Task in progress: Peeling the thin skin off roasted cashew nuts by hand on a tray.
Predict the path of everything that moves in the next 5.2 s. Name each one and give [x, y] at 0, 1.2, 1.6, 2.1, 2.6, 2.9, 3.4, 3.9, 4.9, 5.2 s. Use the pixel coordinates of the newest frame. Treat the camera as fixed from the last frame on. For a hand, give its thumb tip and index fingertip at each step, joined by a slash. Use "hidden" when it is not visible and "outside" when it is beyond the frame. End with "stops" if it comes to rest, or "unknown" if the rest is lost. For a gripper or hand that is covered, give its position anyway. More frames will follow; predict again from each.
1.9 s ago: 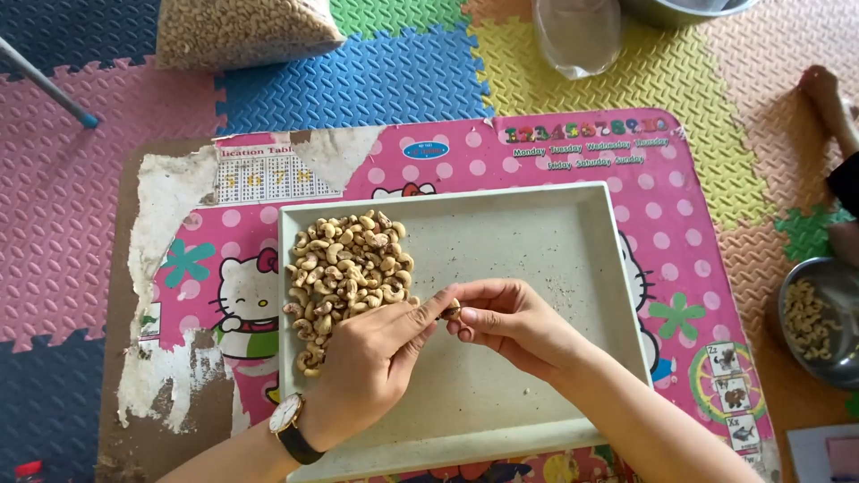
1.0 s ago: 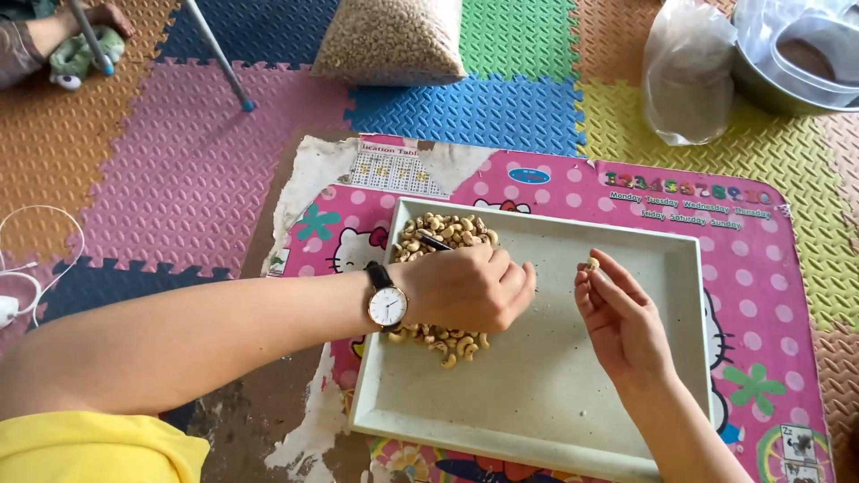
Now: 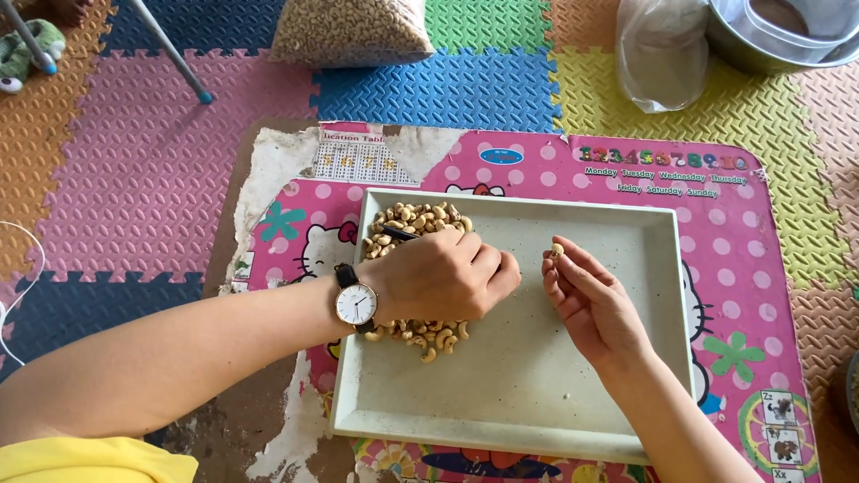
small black-handled peeling knife: [400, 233] [415, 240] [417, 240] [418, 241] [420, 241] [419, 242] [520, 278] [515, 281] [402, 294] [401, 295]
cashew nut: [556, 250] [557, 248] [556, 250] [555, 251] [554, 251] [554, 252] [538, 268] [526, 283] stops
left hand: [504, 260]/[500, 254] [516, 275]/[508, 269] [516, 275]/[505, 270] [513, 278]/[504, 270] [517, 277]/[506, 269] [518, 277]/[507, 272] [514, 283]/[541, 259] [495, 295]/[532, 257] [495, 297]/[524, 255] [494, 301]/[525, 261]
right hand: [570, 264]/[561, 239] [571, 262]/[559, 238] [568, 264]/[556, 239] [568, 265]/[557, 240] [568, 266]/[555, 241] [566, 267]/[555, 242] [553, 278]/[539, 258] [536, 294]/[522, 274] stops

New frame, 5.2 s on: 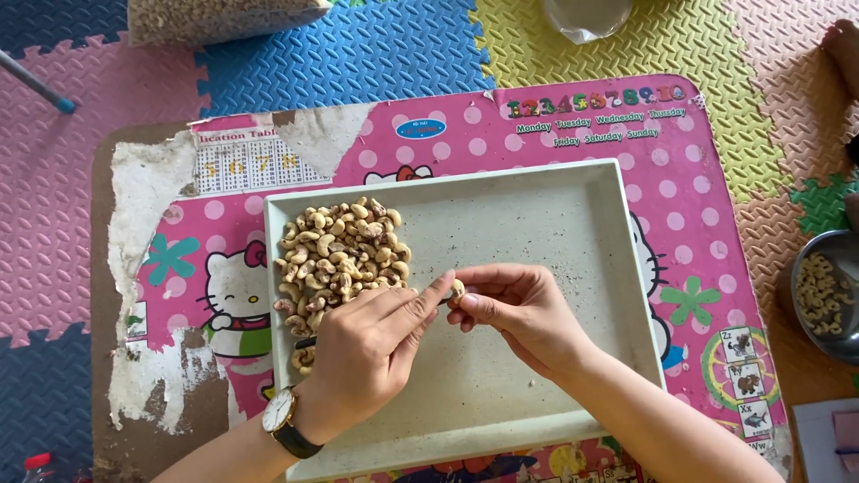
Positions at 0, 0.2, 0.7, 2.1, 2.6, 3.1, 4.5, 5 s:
left hand: [424, 319]/[452, 272] [425, 320]/[453, 273] [418, 322]/[453, 274] [418, 318]/[453, 280] [424, 322]/[453, 282] [421, 322]/[450, 284] [419, 332]/[451, 293] [420, 332]/[451, 293]
right hand: [469, 305]/[454, 279] [469, 306]/[454, 280] [467, 306]/[454, 284] [463, 314]/[453, 289] [462, 320]/[453, 290] [460, 324]/[453, 294] stops

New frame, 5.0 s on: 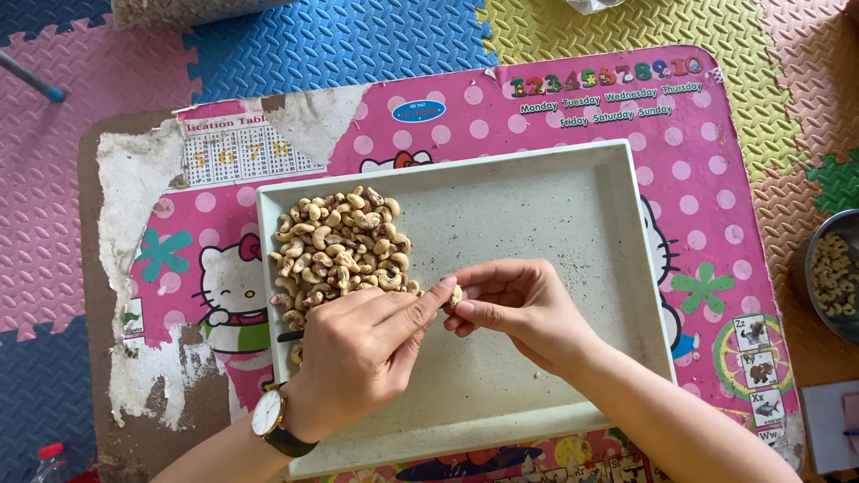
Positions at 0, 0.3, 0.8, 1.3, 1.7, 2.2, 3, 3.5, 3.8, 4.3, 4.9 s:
small black-handled peeling knife: [291, 335] [290, 335] [287, 334] [291, 335] [286, 335] [401, 299] [382, 277] [353, 281] [356, 283] [293, 346] [301, 340]
cashew nut: [455, 297] [456, 297] [455, 297] [456, 300] [455, 301] [450, 306] [501, 236] [584, 176] stops
left hand: [420, 321]/[452, 280] [422, 319]/[453, 283] [415, 320]/[451, 284] [419, 322]/[455, 286] [413, 317]/[450, 285] [414, 301]/[412, 295] [399, 286]/[413, 255] [381, 281]/[395, 253] [381, 286]/[399, 259] [430, 319]/[449, 273] [433, 318]/[452, 275]
right hand: [464, 314]/[451, 283] [465, 314]/[448, 288] [463, 314]/[448, 288] [467, 315]/[446, 292] [464, 317]/[447, 291] [444, 315]/[465, 300] [505, 245]/[502, 220] [451, 235]/[439, 225] [418, 248]/[408, 234] [469, 302]/[448, 276] [473, 309]/[458, 281]

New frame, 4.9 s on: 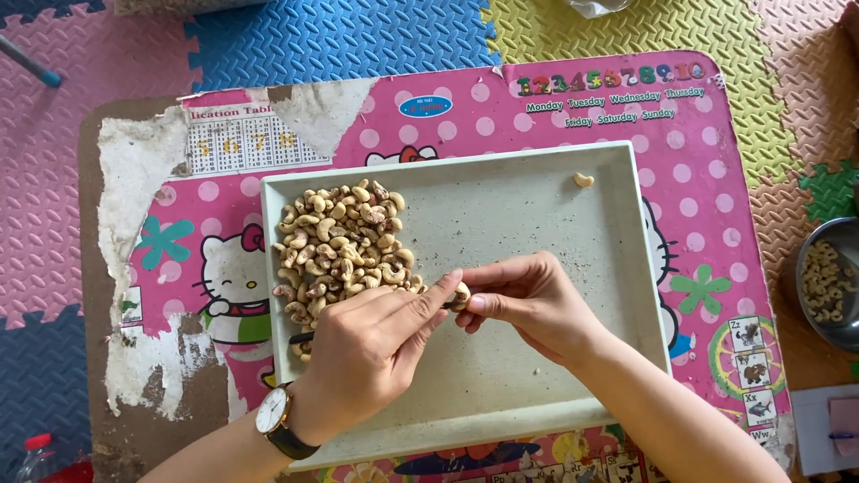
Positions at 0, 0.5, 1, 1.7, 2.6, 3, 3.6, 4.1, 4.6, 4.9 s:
small black-handled peeling knife: [302, 338] [294, 336] [296, 331] [297, 331] [298, 340] [288, 342] [385, 275] [304, 351] [299, 344] [298, 345]
left hand: [436, 317]/[456, 273] [426, 312]/[453, 274] [427, 317]/[452, 276] [427, 318]/[454, 278] [431, 313]/[454, 273] [395, 318]/[438, 274] [374, 286]/[390, 247] [427, 326]/[457, 282] stops

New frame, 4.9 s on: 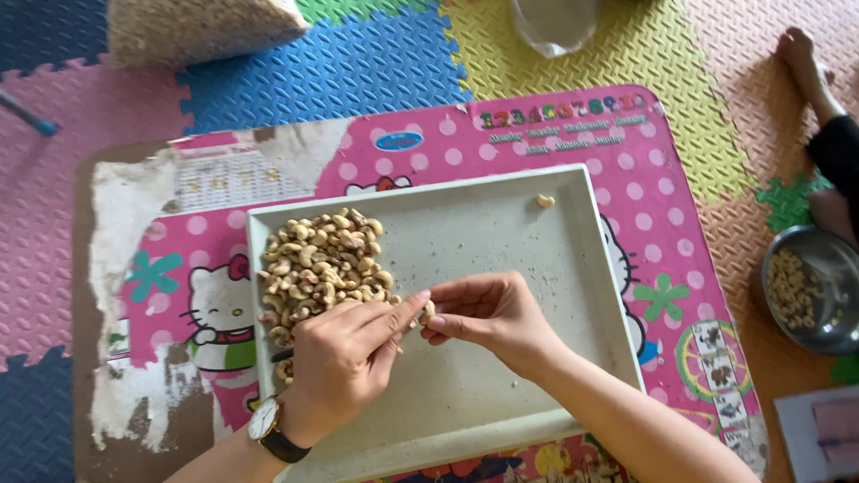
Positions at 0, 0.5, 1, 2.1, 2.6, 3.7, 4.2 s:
small black-handled peeling knife: [282, 356] [275, 355] [277, 354] [275, 351] [410, 317] [283, 367] [286, 364]
right hand: [435, 326]/[424, 298] [440, 329]/[426, 304] [443, 332]/[423, 303] [441, 326]/[430, 303] [452, 314]/[443, 301] [446, 334]/[440, 303] [441, 338]/[435, 299]

